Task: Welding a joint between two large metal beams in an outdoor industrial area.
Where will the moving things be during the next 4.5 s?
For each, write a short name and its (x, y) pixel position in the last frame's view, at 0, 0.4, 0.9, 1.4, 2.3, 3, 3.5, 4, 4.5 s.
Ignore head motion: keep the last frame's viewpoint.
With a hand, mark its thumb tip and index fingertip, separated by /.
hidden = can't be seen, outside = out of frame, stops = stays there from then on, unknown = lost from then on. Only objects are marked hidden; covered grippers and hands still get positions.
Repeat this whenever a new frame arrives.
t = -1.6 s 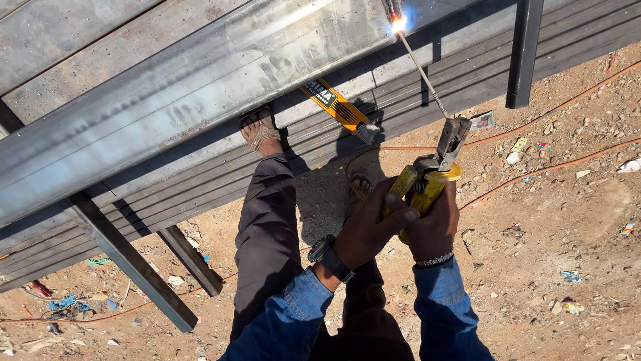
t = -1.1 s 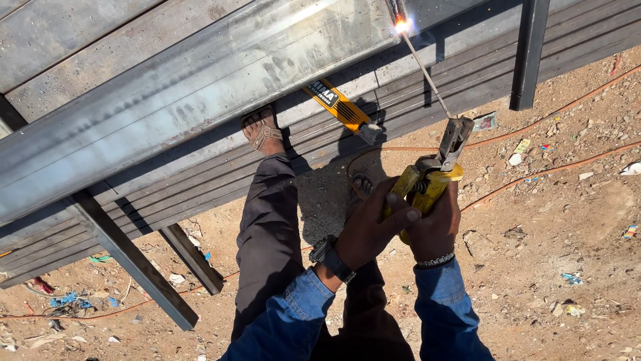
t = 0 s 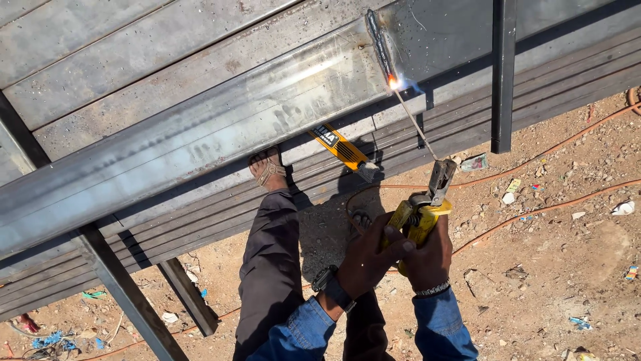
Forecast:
yellow welding electrode holder: (424, 211) (425, 211) (424, 209) (421, 209) (421, 210) (422, 210) (420, 210) (420, 209) (377, 216)
left hand: (408, 244)/(399, 215) (410, 243)/(401, 219) (408, 244)/(399, 215) (406, 243)/(396, 213) (407, 244)/(397, 214) (408, 244)/(398, 213) (406, 244)/(396, 215) (406, 244)/(397, 212) (379, 253)/(374, 228)
right hand: (390, 228)/(416, 204) (394, 227)/(418, 208) (392, 228)/(417, 205) (388, 226)/(415, 203) (388, 227)/(415, 205) (390, 227)/(415, 206) (389, 227)/(413, 204) (388, 227)/(416, 205) (379, 242)/(392, 206)

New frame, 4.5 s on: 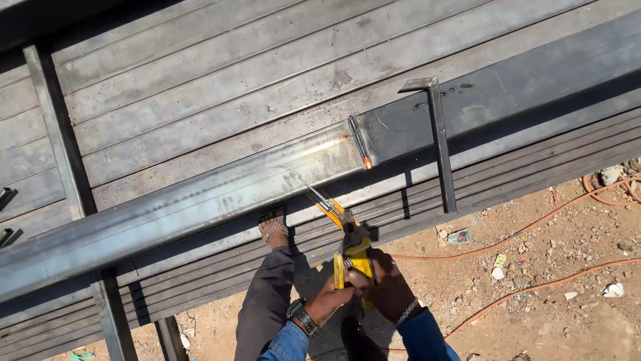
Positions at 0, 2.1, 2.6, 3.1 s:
L-shaped metal bar: (440, 140) (544, 99) (358, 161) (425, 213)
right hand: (354, 275)/(366, 246) (472, 136)/(471, 142) (365, 189)/(365, 203) (429, 259)/(432, 256)

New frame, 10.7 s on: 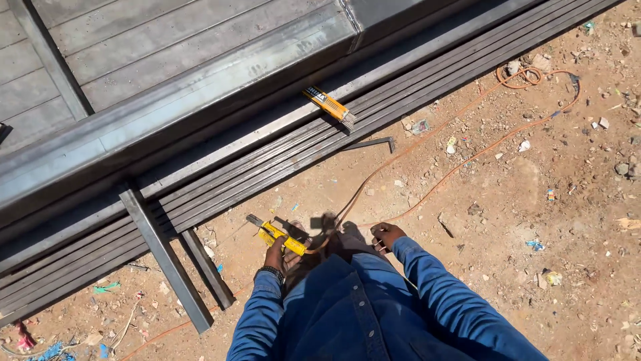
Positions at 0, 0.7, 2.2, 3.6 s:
yellow welding electrode holder: (277, 236) (313, 187) (351, 181) (351, 181)
left hand: (283, 236)/(288, 237) (323, 199)/(307, 199) outside/(387, 359) outside
right hand: (373, 231)/(371, 232) (416, 335)/(413, 336) (342, 290)/(336, 281) (466, 328)/(462, 314)

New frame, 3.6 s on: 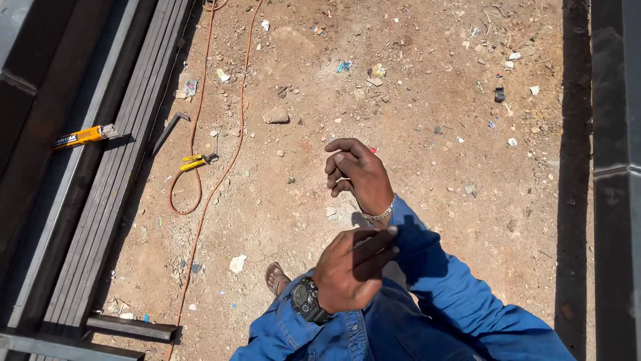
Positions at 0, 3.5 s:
left hand: (375, 280)/(391, 255) outside
right hand: (337, 161)/(328, 155) outside

